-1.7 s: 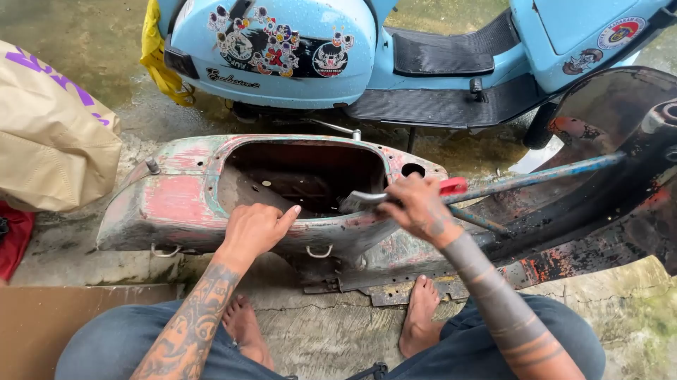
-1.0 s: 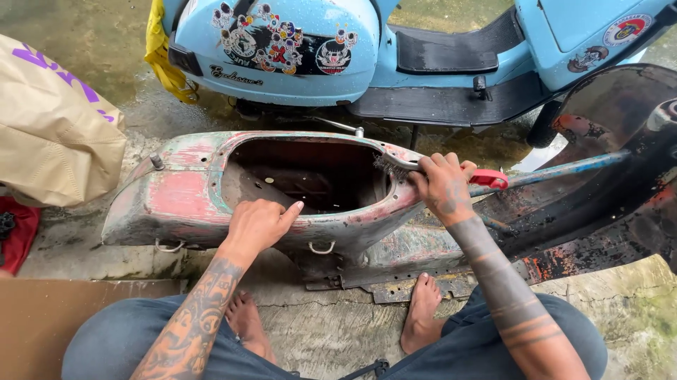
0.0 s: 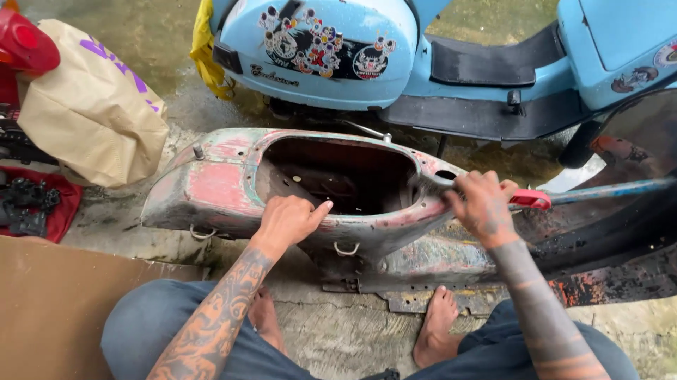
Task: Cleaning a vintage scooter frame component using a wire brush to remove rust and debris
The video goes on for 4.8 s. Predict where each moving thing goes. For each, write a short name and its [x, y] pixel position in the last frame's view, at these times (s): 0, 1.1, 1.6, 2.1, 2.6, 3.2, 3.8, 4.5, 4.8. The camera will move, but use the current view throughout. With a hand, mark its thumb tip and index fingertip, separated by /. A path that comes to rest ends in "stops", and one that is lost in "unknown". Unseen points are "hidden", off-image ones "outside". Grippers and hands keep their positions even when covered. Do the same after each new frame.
wire brush with red handle: [483, 192] [467, 208] [520, 196] [461, 210] [492, 206] [509, 194] [448, 218] [460, 203] [496, 198]
right hand: [446, 197]/[455, 190] [446, 206]/[455, 202] [483, 190]/[495, 188] [429, 211]/[438, 206] [455, 196]/[463, 199] [474, 184]/[484, 185] [425, 225]/[431, 219] [431, 210]/[439, 204] [459, 201]/[471, 199]

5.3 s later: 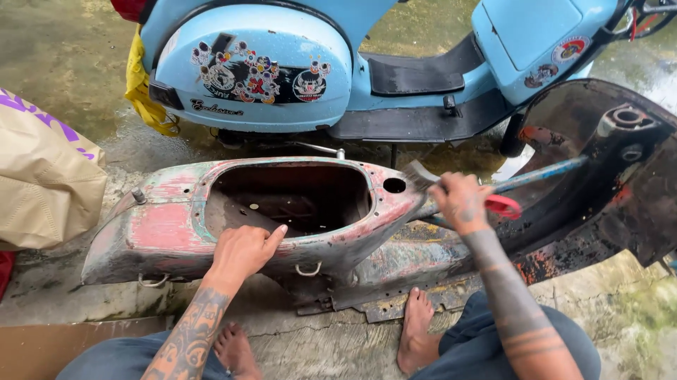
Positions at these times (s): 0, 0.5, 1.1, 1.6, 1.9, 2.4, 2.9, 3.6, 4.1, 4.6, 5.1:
wire brush with red handle: [463, 193] [492, 222] [344, 299] [366, 274] [367, 273] [348, 283] [365, 260] [362, 272] [331, 286] [338, 280] [346, 277]
right hand: [432, 189]/[441, 189] [471, 204]/[478, 202] [347, 282]/[349, 289] [371, 250]/[373, 264] [374, 251]/[377, 262] [351, 260]/[352, 273] [374, 233]/[375, 244] [367, 253]/[369, 257] [318, 280]/[330, 287] [329, 276]/[339, 286] [331, 273]/[342, 279]

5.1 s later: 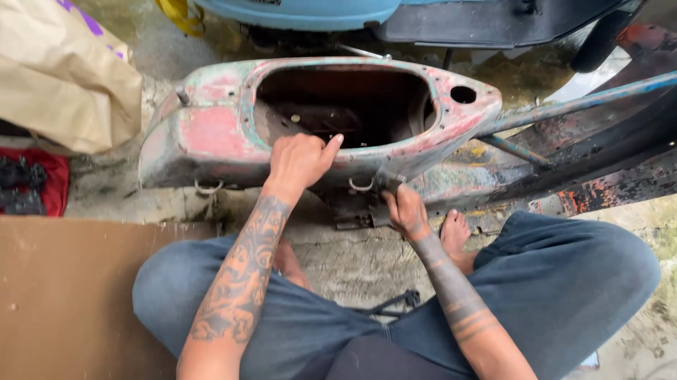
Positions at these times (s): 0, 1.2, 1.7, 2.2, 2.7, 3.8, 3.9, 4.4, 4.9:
wire brush with red handle: [394, 195] [392, 213] [392, 210] [385, 234] [386, 224] [371, 231] [365, 227] [357, 214] [343, 222]
left hand: [339, 139]/[312, 165] [334, 140]/[311, 168] [336, 141]/[311, 171] [336, 141]/[310, 171] [337, 138]/[315, 168] [356, 171]/[337, 137] [358, 176]/[346, 129] [353, 178]/[353, 134] [342, 168]/[328, 144]
right hand: [379, 190]/[389, 197] [380, 204]/[389, 204] [380, 202]/[387, 204] [373, 219]/[381, 223] [388, 210]/[385, 207] [367, 215]/[368, 221] [363, 213]/[365, 220] [360, 206]/[359, 215] [360, 203]/[354, 207]

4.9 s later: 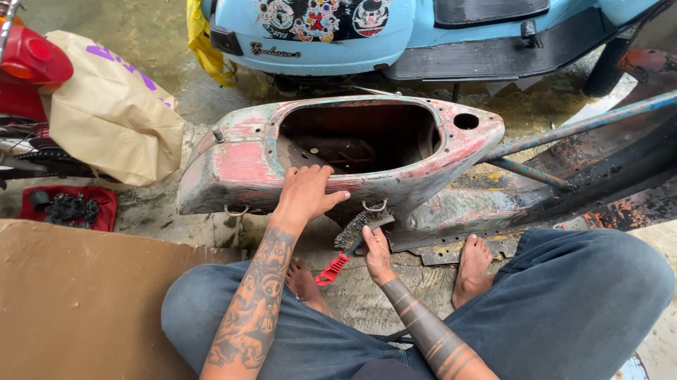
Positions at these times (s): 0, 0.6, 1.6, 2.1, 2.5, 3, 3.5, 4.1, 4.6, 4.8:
wire brush with red handle: [350, 248] [351, 253] [359, 257] [366, 254] [368, 257] [370, 252] [370, 256] [367, 250] [365, 255] [369, 249]

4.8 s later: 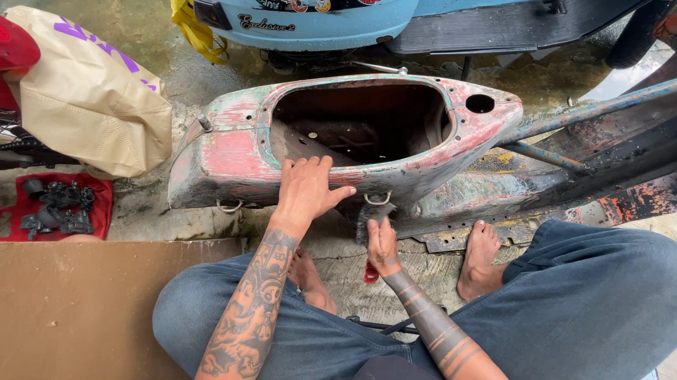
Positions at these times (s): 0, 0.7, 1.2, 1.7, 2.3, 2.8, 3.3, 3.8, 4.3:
left hand: [350, 190]/[325, 172] [348, 191]/[322, 173] [349, 191]/[323, 173] [349, 192]/[324, 172] [348, 193]/[324, 174] [348, 191]/[323, 173] [350, 191]/[327, 172] [349, 191]/[325, 172] [335, 163]/[313, 162]
right hand: [374, 223]/[370, 217] [360, 232]/[364, 234] [380, 225]/[380, 230] [367, 225]/[365, 228] [376, 222]/[371, 216] [369, 225]/[364, 220] [376, 222]/[370, 224] [349, 229]/[350, 231] [360, 237]/[353, 227]

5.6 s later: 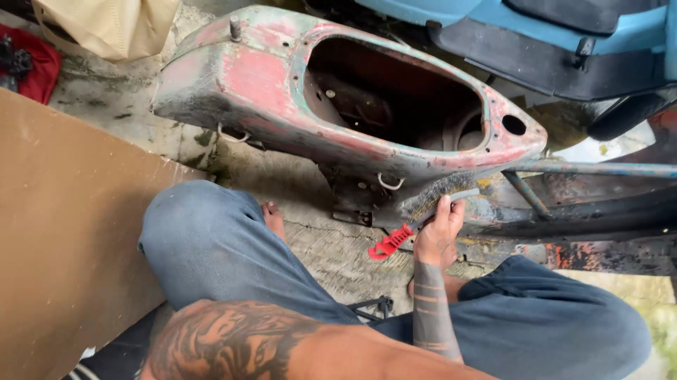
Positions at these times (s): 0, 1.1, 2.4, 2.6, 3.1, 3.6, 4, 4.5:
wire brush with red handle: [421, 222] [389, 224] [414, 203] [413, 212] [414, 245] [414, 208] [426, 178] [421, 181]
left hand: [434, 261]/[444, 255] [325, 178]/[329, 142] [330, 177]/[328, 143] [330, 177]/[325, 144] [331, 174]/[327, 145] [333, 174]/[328, 145] stops
right hand: [447, 194]/[441, 198] [390, 199]/[393, 206] [404, 192]/[409, 200] [404, 206]/[410, 215] [407, 229]/[411, 238] [405, 203]/[408, 213] [416, 166]/[421, 183] [413, 172]/[418, 184]

